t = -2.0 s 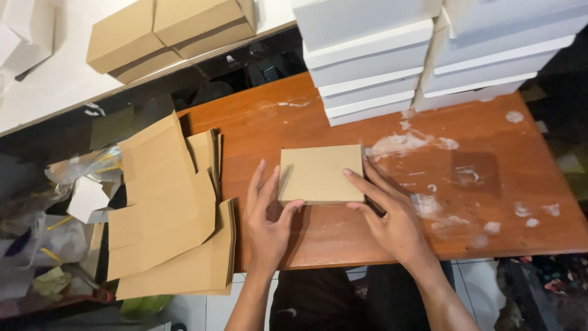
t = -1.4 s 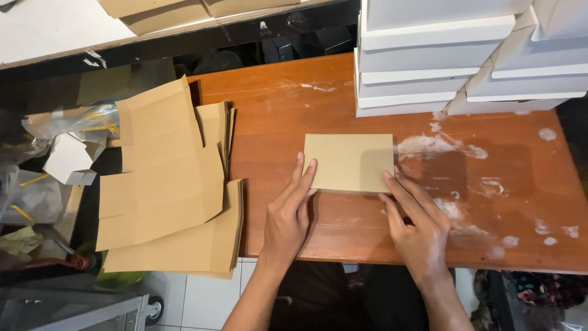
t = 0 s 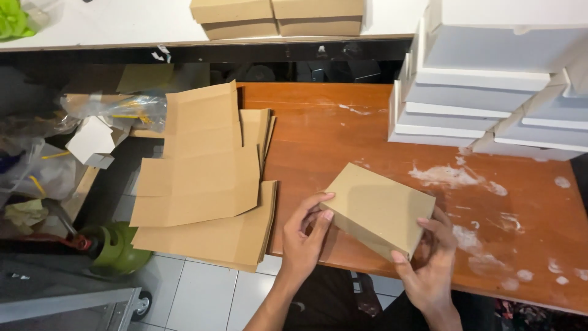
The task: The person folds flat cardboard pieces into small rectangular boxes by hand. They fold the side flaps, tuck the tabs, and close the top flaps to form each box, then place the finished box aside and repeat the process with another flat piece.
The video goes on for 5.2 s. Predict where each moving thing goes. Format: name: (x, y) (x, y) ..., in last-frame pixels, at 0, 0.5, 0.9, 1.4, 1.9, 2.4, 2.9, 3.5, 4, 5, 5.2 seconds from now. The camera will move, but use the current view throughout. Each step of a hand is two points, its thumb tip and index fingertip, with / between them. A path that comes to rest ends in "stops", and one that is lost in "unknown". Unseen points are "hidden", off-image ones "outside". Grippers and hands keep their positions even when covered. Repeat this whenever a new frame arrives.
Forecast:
small brown cardboard box: (379, 211) (348, 207) (319, 200) (328, 215) (236, 69) outside outside outside outside stops
brown die-cut cardboard box blank: (200, 161) (200, 161) (200, 161) (200, 161) (200, 161) (200, 161) (200, 161) (200, 161) (200, 161) (164, 152) (123, 156)
left hand: (329, 212)/(332, 197) (323, 258)/(292, 189) (291, 221)/(277, 175) (288, 234)/(282, 183) (202, 116)/(149, 59) outside outside outside (187, 16)/outside (113, 134)/(108, 135) (59, 148)/(58, 148)
right hand: (398, 249)/(424, 221) (382, 216)/(384, 188) (338, 244)/(355, 169) (368, 235)/(369, 184) (367, 231)/(379, 190) (380, 228)/(377, 208) (381, 223)/(377, 206) (384, 224)/(379, 207) (386, 222)/(381, 206) (376, 225)/(371, 214) (376, 224)/(372, 213)

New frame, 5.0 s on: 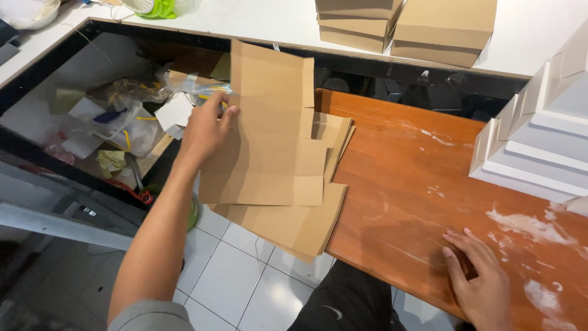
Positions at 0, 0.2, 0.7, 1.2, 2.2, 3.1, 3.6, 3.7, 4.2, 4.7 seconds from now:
brown die-cut cardboard box blank: (268, 133) (250, 127) (379, 214) (431, 263) (432, 258) (428, 244) (432, 238) (432, 239) (436, 242) (436, 266)
left hand: (233, 109)/(228, 109) (204, 109)/(201, 110) (331, 159)/(330, 157) (407, 221)/(399, 191) (401, 238)/(401, 221) (400, 235)/(401, 216) (401, 231)/(402, 214) (402, 230)/(403, 213) (405, 232)/(409, 216) (413, 204)/(400, 218)
right hand: (447, 251)/(442, 239) (447, 250)/(444, 239) (478, 257)/(469, 243) (541, 269)/(530, 237) (527, 261)/(514, 237) (518, 249)/(505, 228) (515, 246)/(504, 225) (513, 251)/(505, 228) (492, 258)/(515, 228) (490, 263)/(509, 281)

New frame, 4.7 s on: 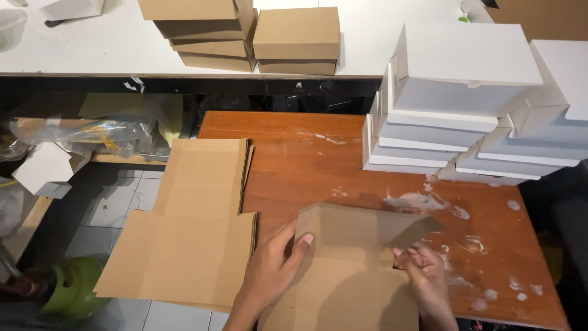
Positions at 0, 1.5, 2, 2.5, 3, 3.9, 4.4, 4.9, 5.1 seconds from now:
brown die-cut cardboard box blank: (354, 271) (337, 227) (328, 225) (326, 223) (330, 223) (334, 222) (327, 213) (325, 202) (325, 198)
left hand: (308, 234)/(302, 248) (308, 263)/(311, 243) (309, 267)/(314, 258) (302, 265)/(316, 256) (292, 270)/(311, 244) (295, 268)/(313, 248) (295, 265)/(313, 247) (290, 246)/(311, 238) (286, 232)/(312, 233)
right hand: (395, 252)/(412, 264) (377, 251)/(383, 236) (390, 275)/(370, 254) (349, 300)/(374, 244) (384, 282)/(397, 271) (391, 286)/(404, 282) (359, 279)/(369, 245) (363, 246)/(354, 229) (383, 230)/(350, 230)

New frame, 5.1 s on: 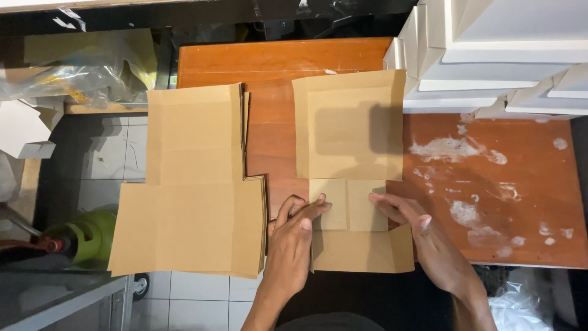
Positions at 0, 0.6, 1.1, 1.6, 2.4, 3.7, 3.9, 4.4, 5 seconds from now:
brown die-cut cardboard box blank: (349, 173) (353, 166) (356, 171) (354, 178) (349, 175) (345, 155) (340, 150) stops
left hand: (305, 218)/(332, 208) (316, 209)/(327, 198) (291, 243)/(297, 219) (342, 285)/(335, 257) (350, 274)/(339, 238) (324, 215)/(321, 197) (321, 214)/(328, 205) (328, 215)/(322, 188) (332, 220)/(342, 189)
right hand: (425, 215)/(375, 198) (398, 208)/(373, 190) (484, 211)/(418, 195) (425, 243)/(409, 221) (368, 277)/(382, 235) (388, 211)/(389, 197) (383, 209)/(376, 198) (373, 222)/(371, 189) (379, 210)/(368, 197)

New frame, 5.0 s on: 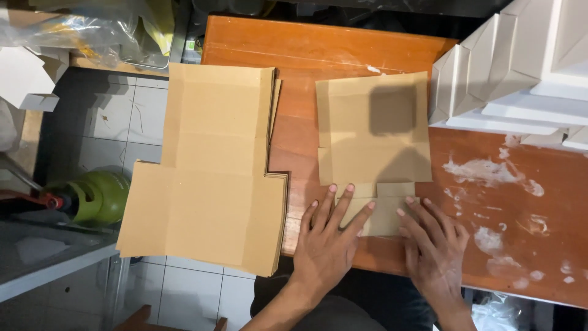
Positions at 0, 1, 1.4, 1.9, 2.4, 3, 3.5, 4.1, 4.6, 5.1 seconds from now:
brown die-cut cardboard box blank: (375, 158) (387, 202) (380, 197) (378, 196) (381, 220) (391, 230) (390, 229) (388, 233) (386, 232) (386, 227)
left hand: (355, 232)/(373, 204) (366, 249)/(331, 205) (360, 245)/(359, 211) (360, 242)/(358, 210) (350, 223)/(339, 190) (384, 230)/(361, 186) (380, 209)/(364, 185) (359, 200)/(366, 182) (368, 213)/(361, 203) (364, 211)/(360, 194)
right hand: (406, 230)/(397, 214) (436, 248)/(458, 213) (395, 245)/(404, 219) (391, 240)/(395, 206) (387, 270)/(394, 235) (418, 229)/(422, 194) (403, 235)/(413, 193) (419, 236)/(421, 194) (422, 242)/(418, 215) (431, 219)/(422, 211)

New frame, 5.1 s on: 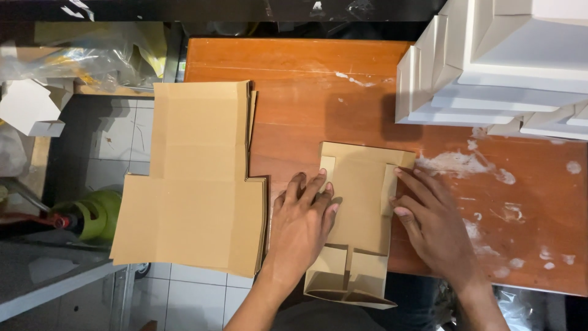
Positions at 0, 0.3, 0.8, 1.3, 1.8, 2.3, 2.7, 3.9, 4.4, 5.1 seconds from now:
brown die-cut cardboard box blank: (356, 221) (356, 219) (356, 216) (355, 218) (355, 226) (355, 226) (355, 225) (361, 234) stops
left hand: (333, 206)/(330, 191) (335, 204)/(330, 190) (333, 202)/(330, 188) (332, 201)/(329, 188) (314, 180)/(310, 159) (338, 174)/(328, 163) (324, 178)/(326, 161) (335, 172)/(336, 177) (337, 159)/(335, 158) (330, 177)/(337, 163)
right hand: (395, 209)/(391, 204) (404, 216)/(390, 202) (391, 208)/(396, 195) (389, 205)/(391, 180) (419, 181)/(423, 162) (385, 184)/(388, 165) (388, 186)/(387, 162) (409, 169)/(410, 164) (409, 168)/(412, 169) (401, 166)/(397, 156)

